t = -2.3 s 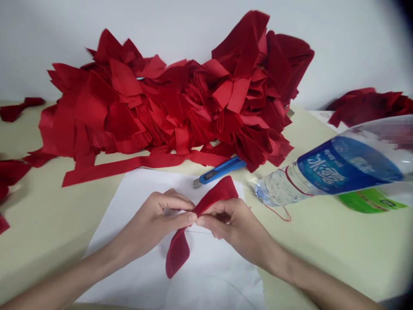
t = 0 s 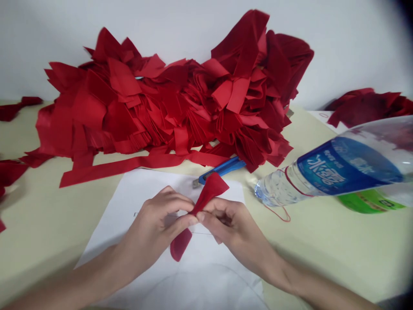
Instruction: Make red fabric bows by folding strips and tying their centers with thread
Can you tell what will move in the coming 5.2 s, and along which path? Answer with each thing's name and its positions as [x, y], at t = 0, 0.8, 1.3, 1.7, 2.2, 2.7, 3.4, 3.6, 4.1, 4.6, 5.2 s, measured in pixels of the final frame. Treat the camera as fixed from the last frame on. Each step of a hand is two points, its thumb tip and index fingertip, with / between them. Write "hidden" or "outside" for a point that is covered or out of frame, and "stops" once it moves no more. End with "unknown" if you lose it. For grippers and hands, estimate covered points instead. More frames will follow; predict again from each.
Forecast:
red fabric bow: [194, 213] [191, 209] [196, 244] [195, 229] [193, 214] [196, 240] [194, 216] [195, 230] [190, 230] [196, 219] [209, 274]
left hand: [195, 213]/[197, 220] [192, 211]/[199, 211] [200, 247]/[195, 263] [188, 228]/[188, 248] [195, 216]/[197, 228] [198, 247]/[201, 259] [195, 218]/[195, 231] [199, 235]/[203, 250] [192, 234]/[192, 250] [198, 220]/[198, 229] [210, 269]/[206, 277]
right hand: [197, 212]/[206, 230] [196, 219]/[199, 229] [204, 229]/[208, 233] [198, 230]/[201, 247] [201, 227]/[201, 240] [204, 242]/[213, 251] [203, 228]/[205, 242] [206, 239]/[208, 250] [196, 236]/[198, 244] [201, 237]/[207, 256] [207, 255]/[208, 254]

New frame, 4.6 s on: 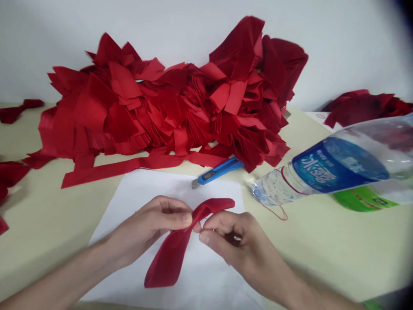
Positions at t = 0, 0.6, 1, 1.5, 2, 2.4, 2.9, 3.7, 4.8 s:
red fabric bow: [195, 217] [208, 270] [197, 222] [194, 215] [195, 213] [203, 242] [192, 218] [195, 208] [198, 243]
left hand: [197, 218]/[197, 227] [209, 265]/[205, 273] [188, 227]/[189, 236] [189, 220]/[190, 215] [194, 214]/[192, 223] [202, 242]/[199, 259] [189, 215]/[189, 231] [193, 204]/[192, 226] [202, 249]/[195, 260]
right hand: [200, 234]/[206, 252] [206, 252]/[207, 251] [203, 225]/[205, 236] [214, 222]/[218, 238] [205, 228]/[207, 245] [207, 236]/[209, 243] [200, 228]/[200, 235] [213, 220]/[213, 234] [206, 237]/[208, 243]

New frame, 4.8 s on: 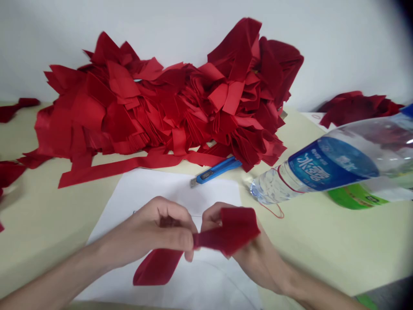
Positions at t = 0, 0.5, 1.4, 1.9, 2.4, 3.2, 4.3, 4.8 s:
red fabric bow: [197, 240] [184, 205] [194, 263] [193, 221] [192, 212] [194, 219] [191, 212] [191, 212]
left hand: [200, 246]/[193, 257] [179, 208]/[180, 222] [199, 270]/[196, 277] [190, 226]/[191, 232] [182, 220]/[190, 216] [195, 222]/[192, 228] [192, 212]/[189, 224] [187, 215]/[193, 216]
right hand: [204, 234]/[206, 240] [196, 227]/[197, 235] [205, 260]/[201, 270] [211, 213]/[206, 215] [195, 217]/[191, 216] [200, 207]/[199, 220] [204, 232]/[195, 228] [196, 212]/[195, 206]

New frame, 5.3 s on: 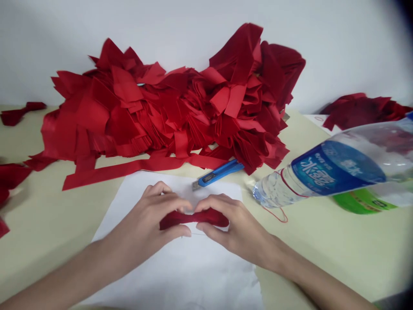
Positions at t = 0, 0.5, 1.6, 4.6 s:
red fabric bow: [194, 218] [182, 223] [183, 225] hidden
long red fabric strip: [143, 164] [143, 164] [143, 164] [159, 165]
left hand: [186, 221]/[191, 208] [153, 219]/[156, 214] [143, 216]/[145, 209] [109, 169]/[113, 171]
right hand: [201, 223]/[195, 214] [212, 218]/[209, 217] [221, 223]/[221, 219] [269, 209]/[259, 194]

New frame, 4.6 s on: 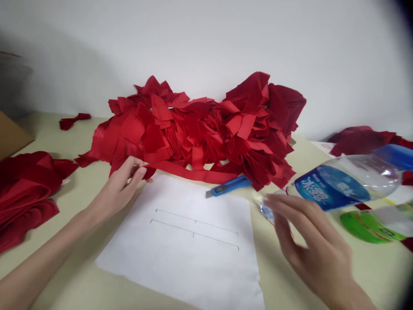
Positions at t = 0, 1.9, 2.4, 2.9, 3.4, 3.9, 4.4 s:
long red fabric strip: [184, 172] [218, 203] [214, 207] [195, 211] [197, 199] [200, 216] [205, 203]
left hand: [146, 171]/[146, 173] [177, 200]/[172, 207] [194, 231]/[198, 238] [155, 199]/[160, 198] [159, 196]/[165, 193] [185, 219]/[189, 216] [167, 198]/[168, 196]

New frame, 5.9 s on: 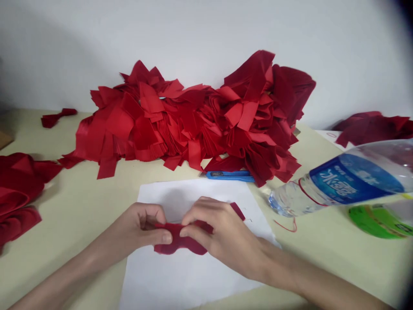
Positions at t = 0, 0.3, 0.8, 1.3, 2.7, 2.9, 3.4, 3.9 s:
long red fabric strip: [190, 239] [189, 222] [218, 227] [224, 225] [211, 227] [210, 226] [209, 226] [221, 223]
left hand: [175, 233]/[165, 237] [145, 207]/[124, 215] [174, 220]/[176, 220] [194, 215]/[198, 214] [165, 230]/[167, 233] [164, 230]/[166, 232] [169, 227]/[171, 230] [198, 218]/[202, 215]
right hand: [181, 231]/[183, 232] [253, 207]/[253, 209] [261, 214]/[261, 217] [259, 205]/[261, 210] [250, 211]/[251, 219] [250, 210]/[250, 217] [247, 211]/[247, 217] [242, 212]/[241, 218]

